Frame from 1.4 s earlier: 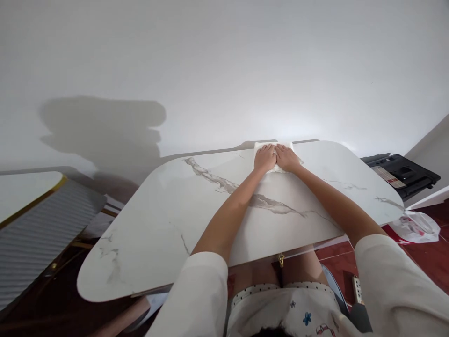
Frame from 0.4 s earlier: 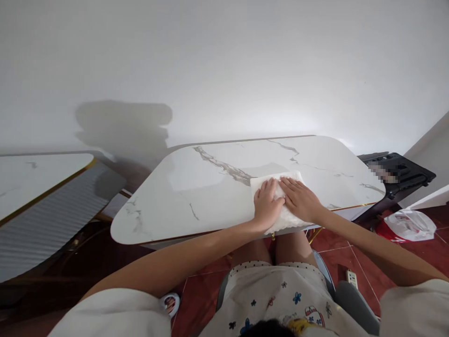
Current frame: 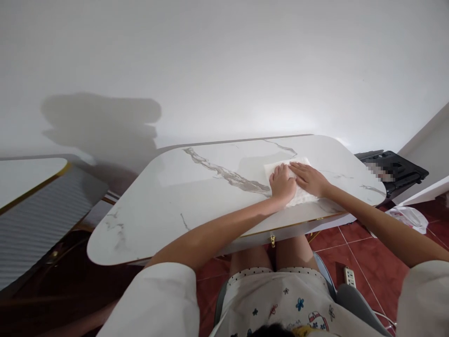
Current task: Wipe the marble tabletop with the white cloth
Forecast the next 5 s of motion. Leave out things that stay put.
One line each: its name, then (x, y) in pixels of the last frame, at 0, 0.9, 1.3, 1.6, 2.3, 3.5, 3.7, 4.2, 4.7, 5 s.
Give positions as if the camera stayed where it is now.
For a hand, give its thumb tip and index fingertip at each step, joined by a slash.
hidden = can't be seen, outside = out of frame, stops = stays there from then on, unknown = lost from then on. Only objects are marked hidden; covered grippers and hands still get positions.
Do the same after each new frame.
white cloth: (291, 182) (287, 141) (298, 150) (299, 166) (323, 198) (303, 140) (308, 141) (327, 161) (354, 183) (357, 174)
left hand: (290, 179)/(289, 165) (288, 139)/(288, 135) (298, 149)/(299, 142) (298, 164)/(299, 154) (326, 195)/(319, 175) (306, 137)/(302, 132) (313, 139)/(308, 132) (331, 157)/(326, 148) (358, 178)/(349, 166) (362, 169)/(353, 158)
right hand: (295, 177)/(288, 166) (289, 139)/(286, 134) (300, 150)/(297, 142) (301, 164)/(298, 154) (328, 195)/(317, 176) (307, 137)/(302, 132) (314, 140)/(308, 134) (332, 157)/(326, 149) (357, 179)/(347, 167) (362, 169)/(351, 160)

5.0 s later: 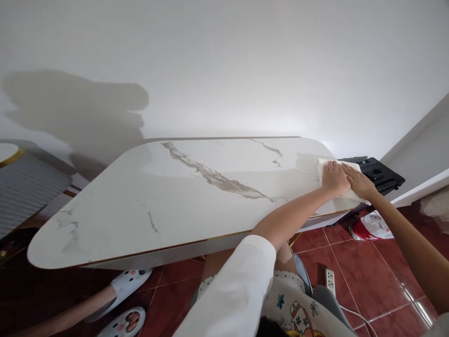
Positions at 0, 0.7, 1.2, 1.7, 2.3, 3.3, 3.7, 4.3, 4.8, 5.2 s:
white cloth: (341, 180) (317, 150) (299, 144) (243, 145) (140, 156) (120, 232) (156, 173) (186, 146) (183, 175) (179, 222)
left hand: (346, 175)/(338, 164) (321, 145)/(318, 139) (300, 141)/(299, 135) (241, 141)/(244, 140) (130, 148)/(143, 143) (117, 226)/(128, 199) (151, 166)/(156, 156) (180, 139)/(186, 136) (178, 166)/(185, 156) (175, 215)/(181, 192)
right hand: (346, 175)/(337, 165) (323, 146)/(318, 141) (303, 141)/(300, 136) (243, 142)/(244, 137) (129, 154)/(143, 142) (112, 237)/(129, 204) (152, 172)/(158, 158) (179, 142)/(185, 135) (179, 174)/(186, 159) (175, 226)/(178, 200)

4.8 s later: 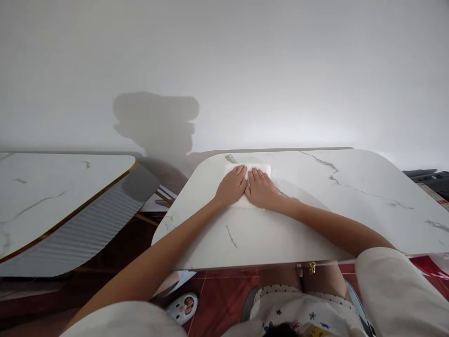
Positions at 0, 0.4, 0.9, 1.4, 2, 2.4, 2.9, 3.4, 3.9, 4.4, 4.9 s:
white cloth: (248, 185) (255, 235) (269, 191) (269, 159) (289, 165) (289, 196) (293, 238) (305, 190) (288, 158) (308, 161) (313, 184)
left hand: (245, 178)/(248, 168) (251, 228)/(252, 204) (267, 186)/(265, 172) (268, 155)/(267, 148) (289, 160)/(289, 152) (288, 192)/(289, 179) (285, 234)/(288, 208) (302, 185)/(304, 175) (287, 155)/(288, 150) (308, 158)/(308, 150) (313, 181)/(312, 170)
right hand: (247, 186)/(250, 171) (255, 240)/(253, 213) (271, 191)/(267, 176) (269, 159)/(268, 150) (290, 164)/(291, 155) (292, 199)/(292, 182) (299, 242)/(294, 215) (310, 189)/(305, 174) (291, 155)/(288, 148) (312, 160)/(310, 151) (317, 182)/(314, 170)

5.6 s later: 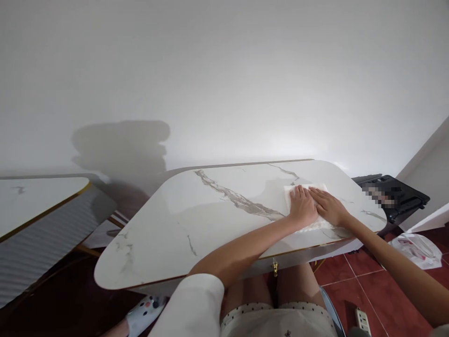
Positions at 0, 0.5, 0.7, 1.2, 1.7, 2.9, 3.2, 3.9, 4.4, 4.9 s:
white cloth: (309, 206) (291, 180) (286, 173) (298, 168) (315, 185) (336, 176) (326, 169) (266, 168) (203, 173) (164, 191)
left hand: (312, 207)/(305, 189) (293, 176)/(290, 168) (288, 170)/(283, 163) (299, 164)/(295, 157) (319, 183)/(313, 171) (343, 171)/(333, 165) (329, 164)/(323, 158) (265, 165)/(265, 159) (200, 170)/(203, 164) (158, 191)/(166, 177)
right hand: (314, 206)/(304, 191) (295, 177)/(290, 169) (291, 171)/(285, 164) (302, 166)/(296, 159) (321, 183)/(315, 174) (340, 172)/(332, 167) (330, 165)/(323, 160) (270, 165)/(265, 160) (204, 171)/(206, 166) (161, 190)/(169, 179)

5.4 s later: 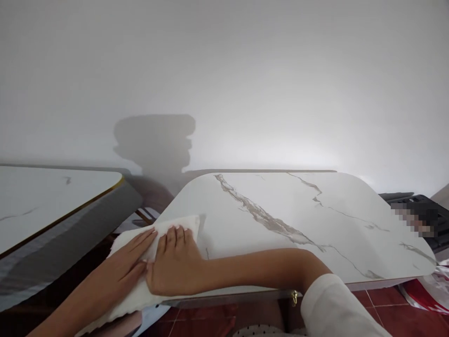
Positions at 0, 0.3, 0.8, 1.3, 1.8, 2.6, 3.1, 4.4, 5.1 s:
white cloth: (151, 264) (191, 242) (217, 191) (221, 180) (197, 232) (240, 205) (238, 180) (253, 213) (281, 237)
left hand: (144, 258)/(159, 232) (188, 234)/(196, 217) (214, 183)/(220, 177) (220, 175)/(225, 170) (195, 223)/(202, 208) (238, 199)/(241, 190) (236, 176)/(240, 171) (250, 208)/(254, 197) (278, 232)/(277, 212)
right hand: (145, 265)/(164, 233) (190, 243)/(195, 220) (214, 187)/(221, 177) (218, 179)/(225, 170) (192, 235)/(203, 212) (239, 206)/(243, 192) (238, 180)/(240, 171) (252, 215)/(257, 199) (283, 239)/(281, 216)

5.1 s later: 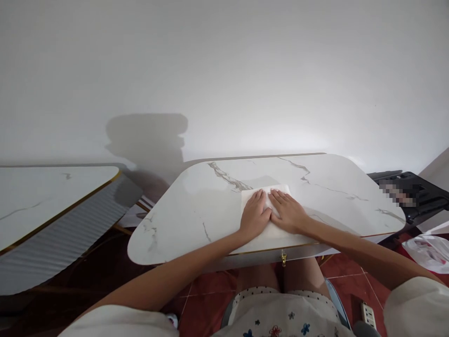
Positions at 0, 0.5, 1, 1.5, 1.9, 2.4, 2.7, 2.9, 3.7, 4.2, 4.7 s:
white cloth: (269, 212) (257, 172) (265, 161) (280, 168) (280, 193) (302, 218) (304, 191) (295, 176) (296, 160) (307, 178) (327, 218)
left hand: (266, 207)/(265, 191) (256, 168)/(259, 164) (264, 157)/(266, 154) (279, 164)/(280, 158) (278, 189)/(281, 178) (301, 212)/(300, 194) (302, 185)/(303, 176) (292, 171)/(295, 167) (296, 156)/(296, 153) (306, 173)/(308, 166) (327, 215)/(324, 195)
right hand: (269, 212)/(268, 193) (258, 171)/(258, 162) (266, 160)/(266, 153) (280, 167)/(281, 159) (282, 193)/(282, 179) (304, 216)/(300, 195) (305, 190)/(302, 177) (296, 176)/(293, 165) (297, 159)/(296, 153) (308, 177)/(306, 167) (333, 219)/(324, 197)

